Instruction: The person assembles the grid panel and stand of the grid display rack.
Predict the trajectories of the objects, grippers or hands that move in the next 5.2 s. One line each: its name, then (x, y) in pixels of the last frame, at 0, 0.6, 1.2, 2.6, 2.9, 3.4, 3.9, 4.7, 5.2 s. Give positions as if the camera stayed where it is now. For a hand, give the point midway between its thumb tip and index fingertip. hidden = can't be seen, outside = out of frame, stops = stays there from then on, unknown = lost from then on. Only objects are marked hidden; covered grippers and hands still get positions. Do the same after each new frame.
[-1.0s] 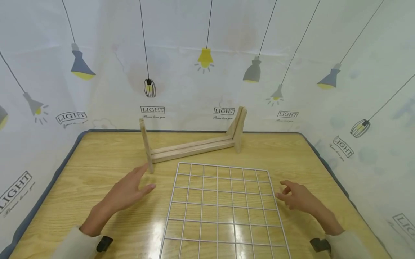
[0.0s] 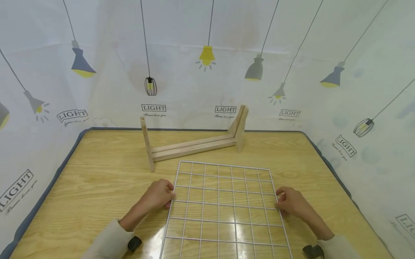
white wire grid panel: (226, 205) (227, 202) (229, 188) (224, 154) (222, 151) (222, 143) (224, 138) (233, 137) (237, 136)
left hand: (177, 189) (177, 189) (177, 172) (170, 144) (169, 142) (164, 140) (164, 136) (167, 135) (171, 135)
right hand: (273, 197) (276, 191) (279, 174) (281, 144) (283, 138) (284, 131) (254, 140) (220, 140) (224, 139)

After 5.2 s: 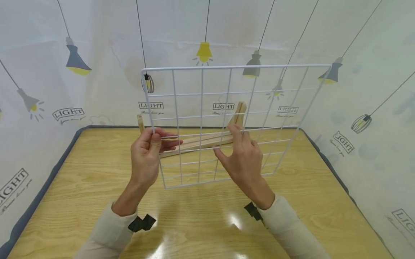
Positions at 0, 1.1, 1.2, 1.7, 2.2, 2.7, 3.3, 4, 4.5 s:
white wire grid panel: (234, 133) (240, 120) (241, 119) (245, 111) (241, 107) (237, 104) (239, 85) (235, 58) (236, 52)
wooden rack stand: (192, 142) (192, 142) (193, 145) (192, 145) (196, 149) (204, 163) (208, 166) stops
left hand: (167, 133) (147, 137) (151, 139) (151, 140) (155, 145) (160, 151) (163, 155) stops
right hand: (222, 137) (227, 129) (228, 127) (231, 120) (228, 115) (226, 110) (225, 97) (224, 80) (220, 76)

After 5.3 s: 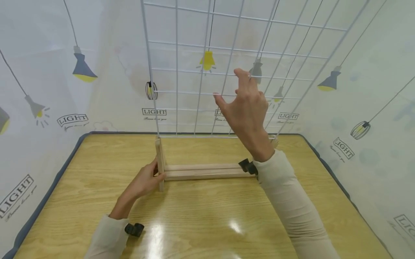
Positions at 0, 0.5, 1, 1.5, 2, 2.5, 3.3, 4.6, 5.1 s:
white wire grid panel: (240, 63) (238, 66) (239, 62) (237, 63) (236, 65) (237, 67) (235, 82) (232, 80) (231, 86)
left hand: (167, 160) (166, 160) (167, 160) (166, 160) (166, 160) (166, 160) (159, 105) (164, 91) (165, 93)
right hand: (225, 84) (223, 87) (225, 84) (223, 85) (222, 86) (222, 88) (220, 94) (303, 77) (294, 86)

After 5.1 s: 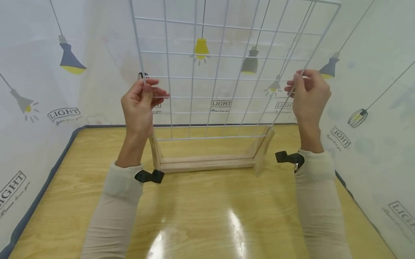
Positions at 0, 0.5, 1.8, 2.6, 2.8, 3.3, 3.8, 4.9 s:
white wire grid panel: (227, 76) (227, 80) (225, 90) (224, 97) (224, 98) (225, 98) (224, 102) (222, 110)
left hand: (158, 85) (158, 88) (159, 96) (160, 102) (160, 103) (160, 103) (161, 107) (162, 116)
right hand: (291, 76) (289, 78) (284, 87) (281, 93) (280, 94) (279, 96) (278, 98) (275, 105)

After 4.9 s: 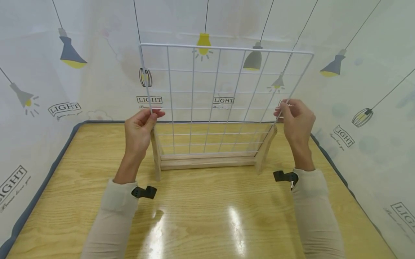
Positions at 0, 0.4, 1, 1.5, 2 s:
right hand: (278, 104) (276, 105) (275, 108) (274, 111) (273, 112)

